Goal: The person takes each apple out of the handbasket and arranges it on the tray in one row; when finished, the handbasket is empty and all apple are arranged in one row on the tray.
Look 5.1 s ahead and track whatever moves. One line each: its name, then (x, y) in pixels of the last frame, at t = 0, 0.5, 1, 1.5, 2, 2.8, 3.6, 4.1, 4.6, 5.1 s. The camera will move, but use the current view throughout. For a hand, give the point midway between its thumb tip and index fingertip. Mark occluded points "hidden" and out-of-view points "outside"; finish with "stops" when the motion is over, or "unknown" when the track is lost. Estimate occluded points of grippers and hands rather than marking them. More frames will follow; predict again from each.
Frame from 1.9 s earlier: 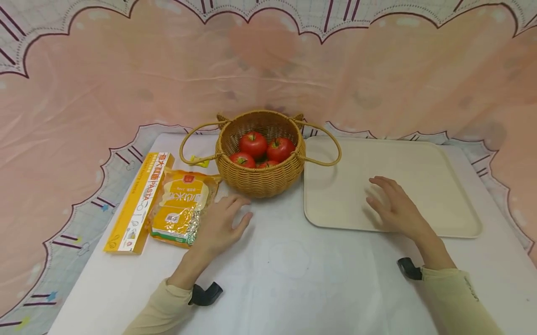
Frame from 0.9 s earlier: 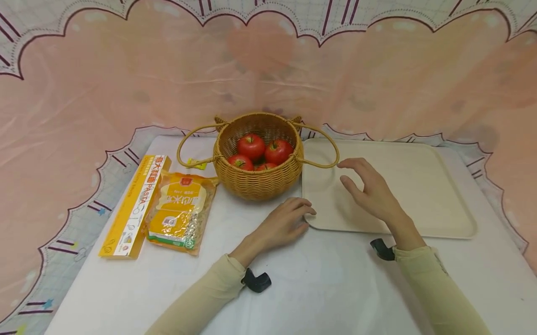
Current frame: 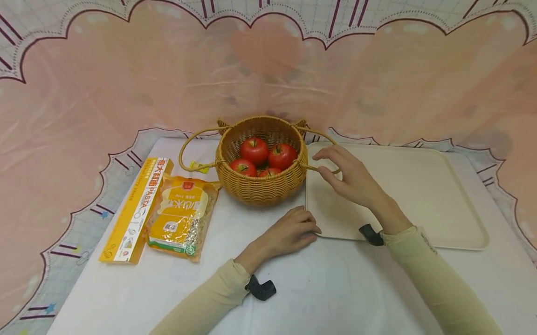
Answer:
red apple: (269, 172) (269, 172) (269, 172) (269, 172) (269, 172) (267, 174) (266, 173) (264, 169) (265, 165) (267, 160)
right hand: (311, 165) (293, 164) (279, 161) (265, 166) (258, 173) (256, 178) (257, 180) (253, 171) (253, 167) (251, 161)

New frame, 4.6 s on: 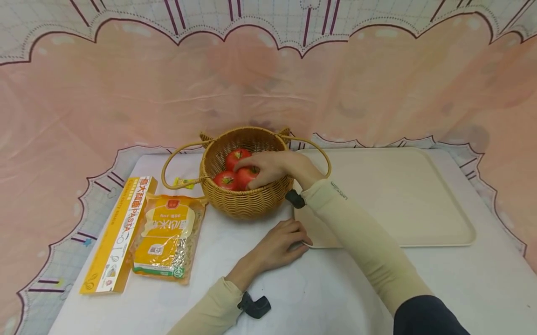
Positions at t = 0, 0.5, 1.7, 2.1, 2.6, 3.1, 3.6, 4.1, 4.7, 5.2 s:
red apple: (248, 178) (249, 172) (271, 155) (290, 156) (315, 163) (329, 162) (337, 163) (344, 164) (349, 164) (350, 168)
right hand: (237, 179) (235, 173) (259, 152) (282, 151) (305, 155) (317, 152) (325, 152) (332, 153) (337, 155) (335, 160)

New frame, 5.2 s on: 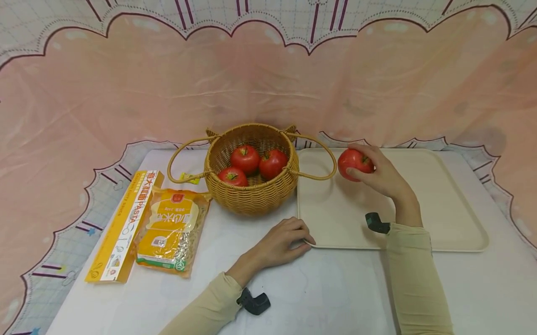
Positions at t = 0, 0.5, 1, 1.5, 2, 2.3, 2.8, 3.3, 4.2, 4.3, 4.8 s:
red apple: (355, 164) (351, 172) (349, 176) (348, 177) (347, 175) (348, 170) stops
right hand: (342, 158) (339, 167) (335, 170) (335, 168) (338, 164) (343, 156) (326, 154) (305, 157) (277, 158) (274, 157) (265, 157)

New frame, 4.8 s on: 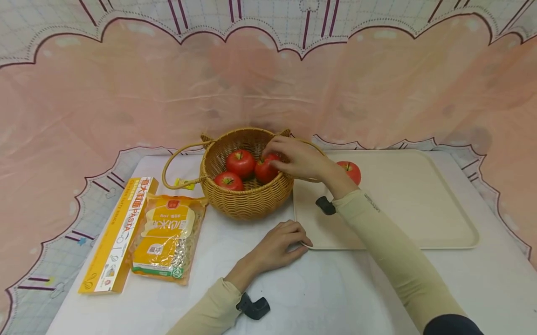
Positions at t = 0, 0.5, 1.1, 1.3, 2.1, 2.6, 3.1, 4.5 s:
red apple: (268, 168) (268, 168) (268, 168) (268, 168) (268, 168) (266, 173) (261, 175) (254, 175)
right hand: (261, 161) (255, 163) (249, 166) (249, 167) (248, 171) (253, 176) (253, 181) (245, 184)

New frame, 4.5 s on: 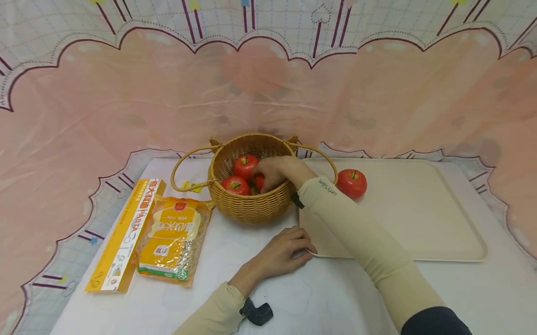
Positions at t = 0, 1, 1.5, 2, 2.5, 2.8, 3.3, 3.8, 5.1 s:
red apple: (263, 181) (260, 175) (260, 173) (267, 170) (288, 157) (303, 159) (326, 162) (340, 166) (366, 172)
right hand: (252, 188) (245, 180) (245, 174) (251, 169) (272, 158) (286, 158) (308, 160) (324, 164) (352, 167)

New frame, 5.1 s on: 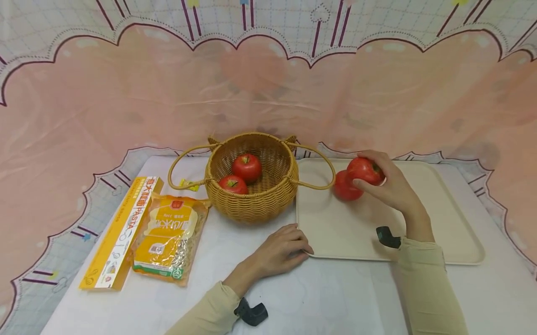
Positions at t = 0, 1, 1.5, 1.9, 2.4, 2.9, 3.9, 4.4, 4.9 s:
red apple: (364, 173) (378, 174) (380, 177) (380, 182) stops
right hand: (350, 168) (362, 169) (365, 172) (364, 176) (363, 180) (363, 178) (359, 166) (336, 169) (314, 172)

